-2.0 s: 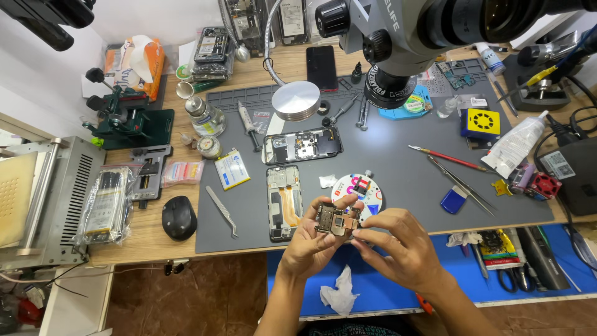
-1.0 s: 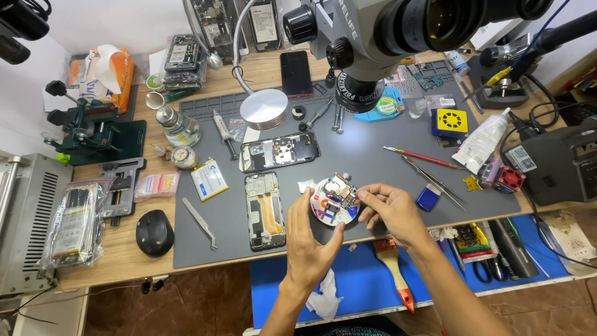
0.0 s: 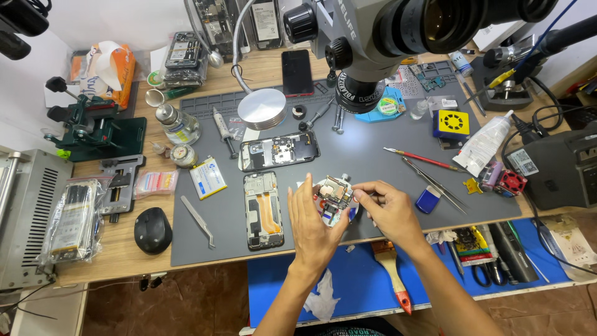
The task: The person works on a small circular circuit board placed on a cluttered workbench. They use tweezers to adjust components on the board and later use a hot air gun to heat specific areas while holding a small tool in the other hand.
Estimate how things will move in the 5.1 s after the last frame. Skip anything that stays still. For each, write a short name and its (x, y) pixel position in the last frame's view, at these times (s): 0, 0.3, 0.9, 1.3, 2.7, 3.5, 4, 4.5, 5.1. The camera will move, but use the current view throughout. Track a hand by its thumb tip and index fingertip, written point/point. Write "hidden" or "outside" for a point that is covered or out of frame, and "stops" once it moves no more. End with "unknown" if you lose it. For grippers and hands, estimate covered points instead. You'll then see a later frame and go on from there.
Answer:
small phone circuit board: (336, 192) (334, 191) (344, 195) (352, 194) (344, 195) stops
left hand: (346, 208)/(309, 174) (345, 210)/(308, 176) (356, 227)/(310, 178) (344, 235)/(330, 167) (348, 216)/(323, 170) stops
right hand: (358, 192)/(355, 188) (355, 194)/(352, 187) (352, 214)/(344, 180) (358, 215)/(352, 180) (367, 223)/(367, 188) (364, 217)/(370, 184) stops

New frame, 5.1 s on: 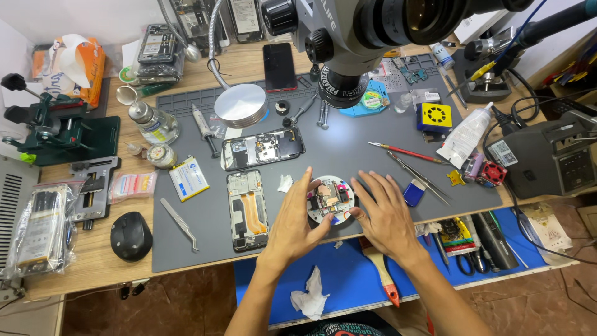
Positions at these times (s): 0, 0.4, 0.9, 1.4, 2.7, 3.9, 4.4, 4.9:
right hand: (347, 211)/(352, 181) (359, 197)/(360, 189) stops

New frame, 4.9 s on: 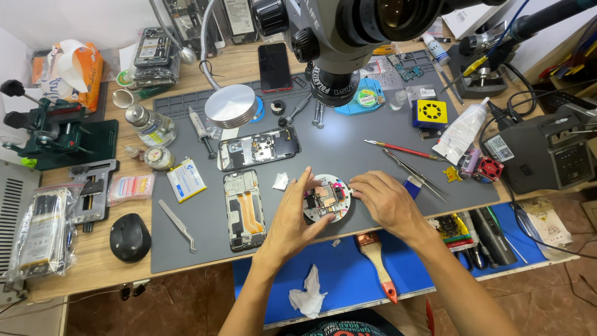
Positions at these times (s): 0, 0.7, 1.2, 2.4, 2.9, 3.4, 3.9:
long straight metal tweezers: (415, 175) (415, 175) (415, 175) (415, 175) (413, 171) (402, 183) (368, 218)
right hand: (353, 192)/(352, 186) (353, 192)/(351, 187) (353, 191)/(351, 187) (353, 193)/(351, 188) (419, 179)/(424, 174) (393, 185)/(388, 179) (335, 204)/(349, 204)

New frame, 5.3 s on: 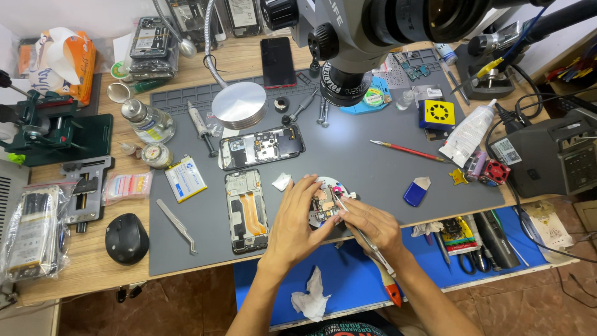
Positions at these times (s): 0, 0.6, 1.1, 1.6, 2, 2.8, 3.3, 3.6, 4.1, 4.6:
long straight metal tweezers: (366, 239) (365, 240) (362, 239) (364, 238) (366, 237) (368, 236) (374, 226) (372, 233) stops
right hand: (344, 218)/(338, 215) (343, 218)/(338, 214) (342, 220)/(337, 216) (343, 217)/(338, 211) (346, 217)/(341, 211) (344, 212)/(338, 210) (348, 203)/(342, 201) (344, 210)/(341, 208) stops

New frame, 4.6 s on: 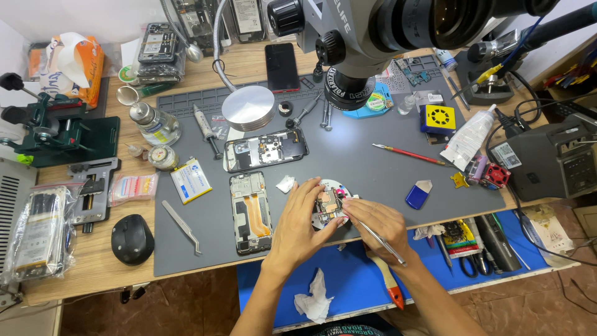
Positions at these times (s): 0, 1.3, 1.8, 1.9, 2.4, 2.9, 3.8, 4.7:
long straight metal tweezers: (372, 233) (373, 219) (374, 208) (381, 197) (325, 164) (313, 165) (380, 185) (373, 192)
right hand: (347, 212)/(343, 210) (349, 201)/(342, 199) (349, 190)/(344, 189) (353, 180)/(347, 177) (302, 153)/(295, 155) (291, 159)/(295, 158) (363, 166)/(356, 154) (358, 172)/(350, 156)

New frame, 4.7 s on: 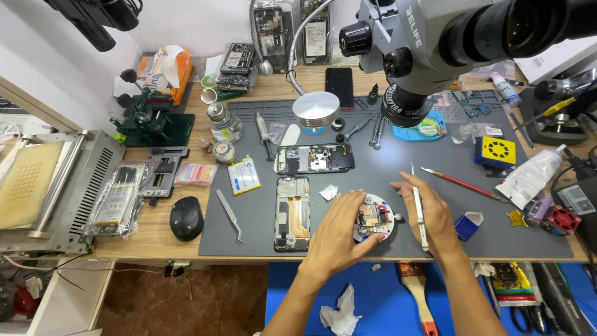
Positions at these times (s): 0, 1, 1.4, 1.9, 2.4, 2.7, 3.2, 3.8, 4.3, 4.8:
small phone circuit board: (369, 217) (371, 216) (369, 215) (361, 209) stops
round white circuit board holder: (371, 218) (373, 216) (371, 217) (361, 210) stops
long straight metal tweezers: (419, 211) (418, 190) (441, 195) stops
left hand: (383, 236)/(365, 194) (390, 242)/(365, 191) (386, 246)/(360, 188) (349, 240)/(342, 194) (351, 235)/(344, 200) (351, 234)/(345, 203) (352, 226)/(344, 200) (353, 226)/(345, 201) (356, 235)/(346, 201) (353, 233)/(345, 203)
right hand: (405, 189)/(399, 173) (416, 195)/(424, 192) (398, 198)/(390, 190) (384, 233)/(387, 227) (372, 238)/(383, 246) (370, 240)/(379, 244) stops

